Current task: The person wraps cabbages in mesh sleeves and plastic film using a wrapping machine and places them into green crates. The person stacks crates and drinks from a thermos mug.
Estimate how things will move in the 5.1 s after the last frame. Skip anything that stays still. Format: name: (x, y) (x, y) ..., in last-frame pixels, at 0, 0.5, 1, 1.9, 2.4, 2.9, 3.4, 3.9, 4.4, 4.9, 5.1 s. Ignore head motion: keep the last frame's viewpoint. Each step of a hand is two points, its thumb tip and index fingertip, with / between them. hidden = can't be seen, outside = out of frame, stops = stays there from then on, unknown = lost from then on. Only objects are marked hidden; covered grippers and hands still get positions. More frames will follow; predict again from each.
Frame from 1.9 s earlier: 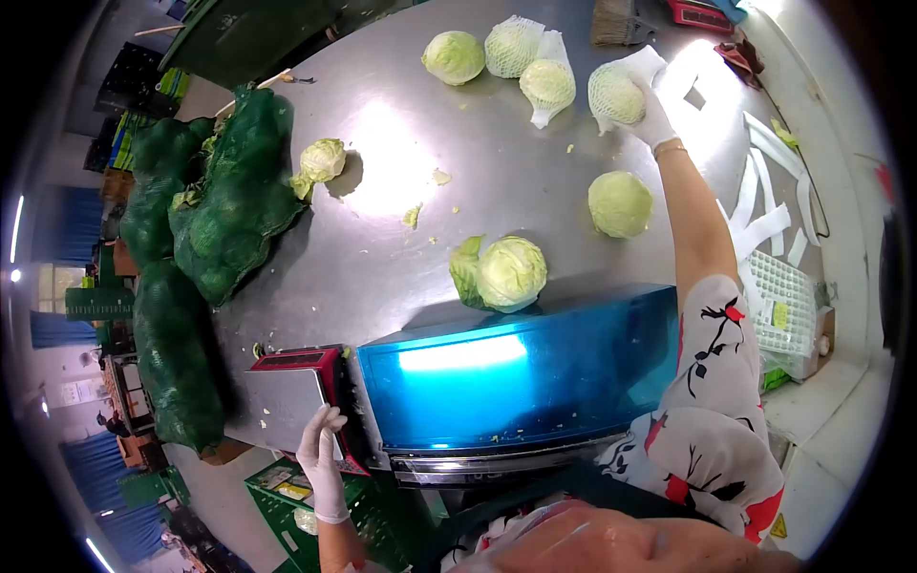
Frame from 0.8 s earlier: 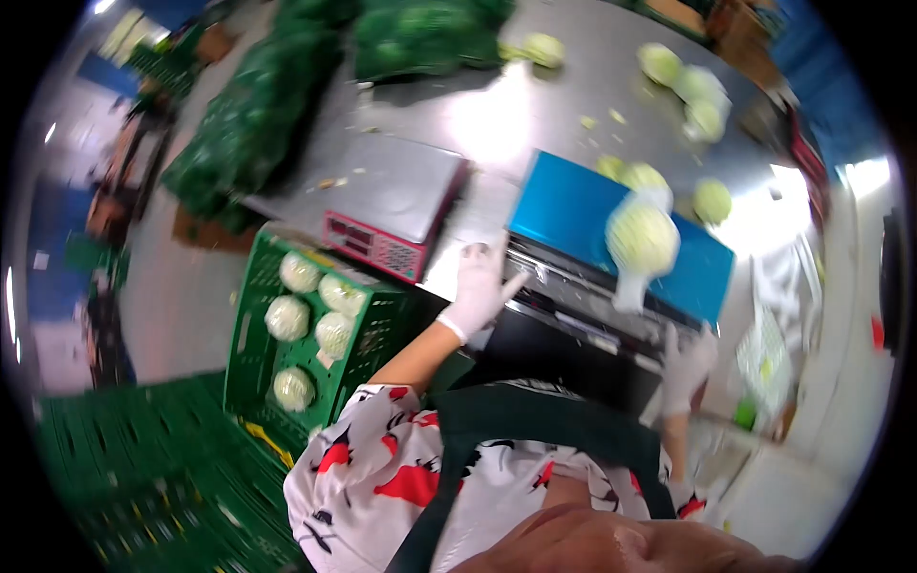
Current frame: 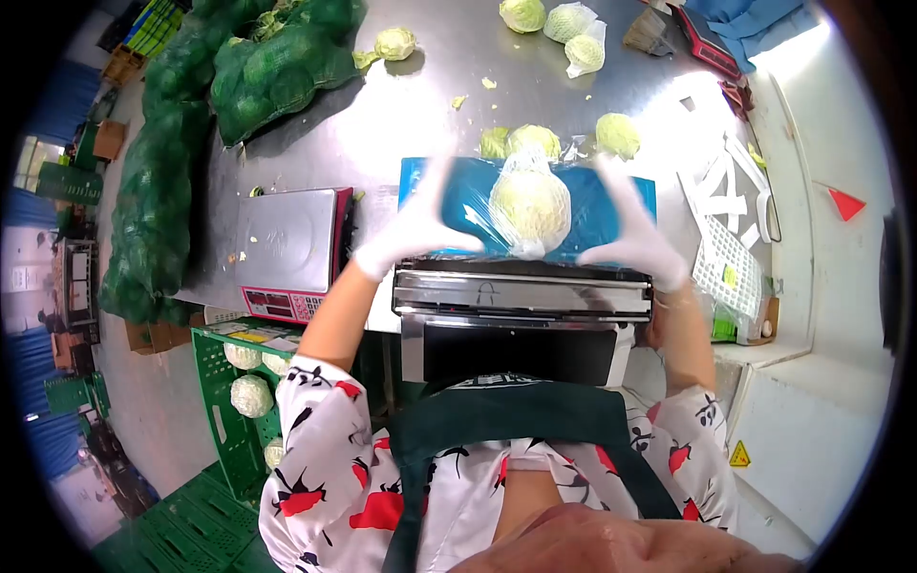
cabbage in white mesh sleeve: (530, 206) (536, 284) (510, 378) (519, 397) (486, 419) (272, 444) hidden hidden hidden hidden hidden
small pale cabbage: (585, 53) (585, 53) (585, 53) (585, 53) (585, 53) (585, 53) (585, 53) (584, 53) (520, 99) (284, 233) (276, 254)
white foam mesh sleeve: (586, 50) (586, 50) (586, 50) (586, 50) (586, 50) (586, 50) (586, 50) (585, 50) (523, 103) (276, 225) (270, 249)
clear plastic film sheet: (527, 215) (539, 287) (509, 371) (520, 395) (480, 425) (272, 443) hidden hidden hidden hidden hidden
left hand: (478, 249)/(451, 144) (521, 287)/(508, 272) (488, 359)/(506, 373) (491, 400)/(497, 388) (461, 385)/(497, 394) (256, 446)/(263, 425) (403, 226)/(394, 193) (497, 194)/(491, 154) (492, 150)/(462, 115) (268, 229)/(280, 218) (257, 248)/(265, 246)
right hand: (589, 252)/(606, 168) (564, 292)/(552, 283) (533, 375)/(516, 368) (505, 398)/(499, 388) (505, 399)/(498, 383) (551, 295)/(540, 288) (598, 78)/(618, 88) (575, 42)/(601, 58) (533, 81)/(519, 78) (598, 96)/(614, 96) (613, 114)/(626, 120)

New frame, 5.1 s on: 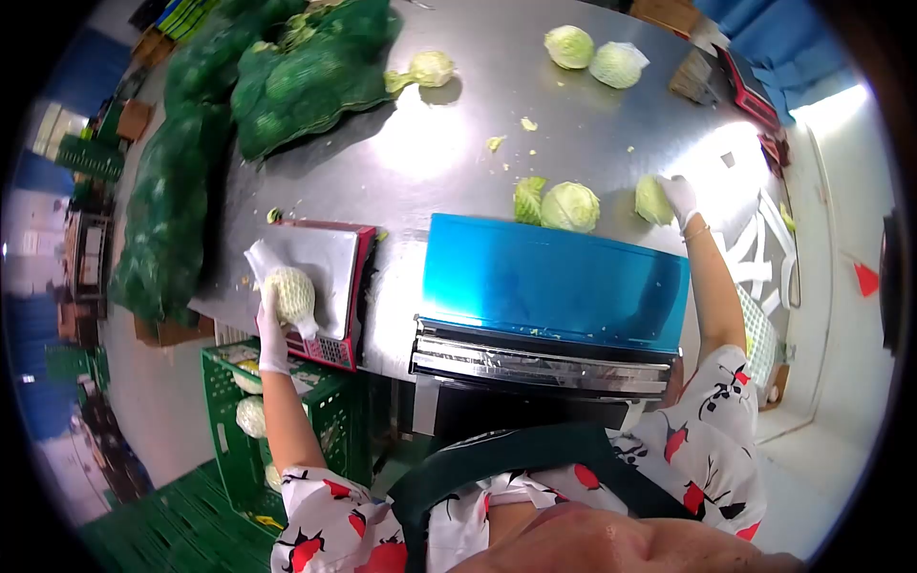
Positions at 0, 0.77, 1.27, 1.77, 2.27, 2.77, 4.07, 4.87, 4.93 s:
small pale cabbage: (289, 295) (288, 315) (290, 298) (284, 299) (402, 310) (468, 349) (527, 260) (521, 350) (521, 350)
pale green cabbage: (431, 69) (431, 69) (424, 66) (467, 136) (587, 313) (594, 320) stops
white foam mesh sleeve: (284, 289) (280, 310) (282, 289) (277, 290) (403, 296) (468, 332) (715, 388) (581, 468) (576, 469)
left hand: (270, 289)/(278, 284) (266, 336)/(234, 327) (313, 313)/(270, 295) (300, 306)/(268, 294) (411, 340)/(388, 273) (479, 373)/(421, 283) (537, 301)/(500, 234) (555, 439)/(568, 405) (554, 436)/(563, 409)
right hand: (656, 175)/(668, 181) (451, 86)/(476, 60) (399, 77)/(431, 44) (456, 144)/(452, 111) (576, 355)/(613, 285) (468, 330)/(465, 306) (738, 288)/(709, 262) (577, 408)/(585, 409) (571, 409)/(582, 413)

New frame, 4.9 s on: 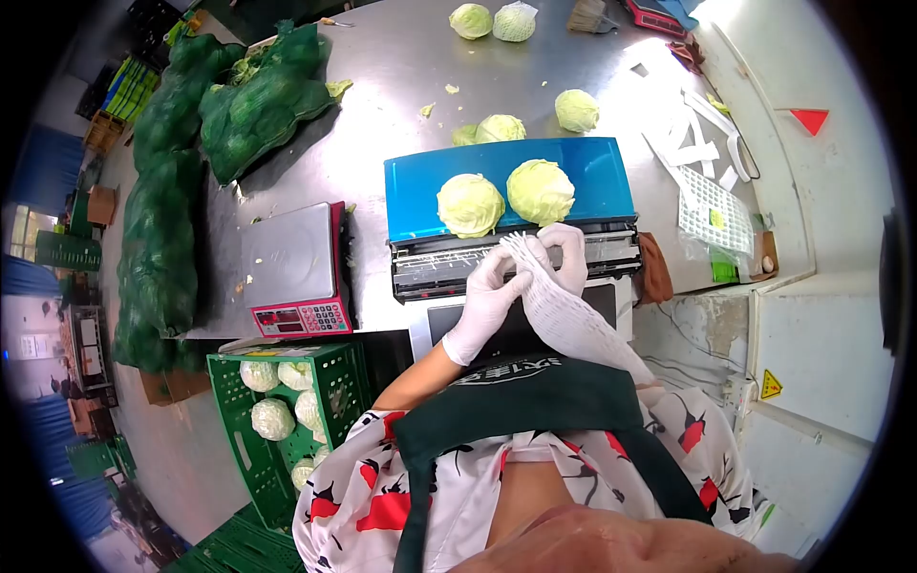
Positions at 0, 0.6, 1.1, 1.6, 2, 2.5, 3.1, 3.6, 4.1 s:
small pale cabbage: (470, 205) (470, 205) (470, 205) (480, 190) (481, 194) (487, 179) (483, 185) (483, 185) (475, 176)
white foam mesh sleeve: (567, 311) (518, 321) (500, 206) (507, 188) (508, 195) (516, 189) (517, 187) (517, 187) (509, 178)
clear plastic film sheet: (480, 262) (480, 262) (480, 262) (480, 262) (480, 262) (480, 262) (513, 260) (526, 231) (512, 196)
left hand: (529, 277)/(527, 249) (463, 288)/(479, 286) (430, 196)/(431, 199) (469, 158)/(471, 145) (474, 190)/(464, 173) (492, 186)/(469, 157) (439, 266)/(406, 238) (434, 269)/(426, 218) (481, 191)/(456, 159)
right hand: (531, 241)/(543, 243) (576, 280)/(567, 267) (570, 171)/(571, 177) (538, 141)/(527, 145) (548, 162)/(539, 157) (555, 149)/(549, 149) (594, 241)/(611, 229) (669, 253)/(667, 238) (550, 187)/(550, 157)

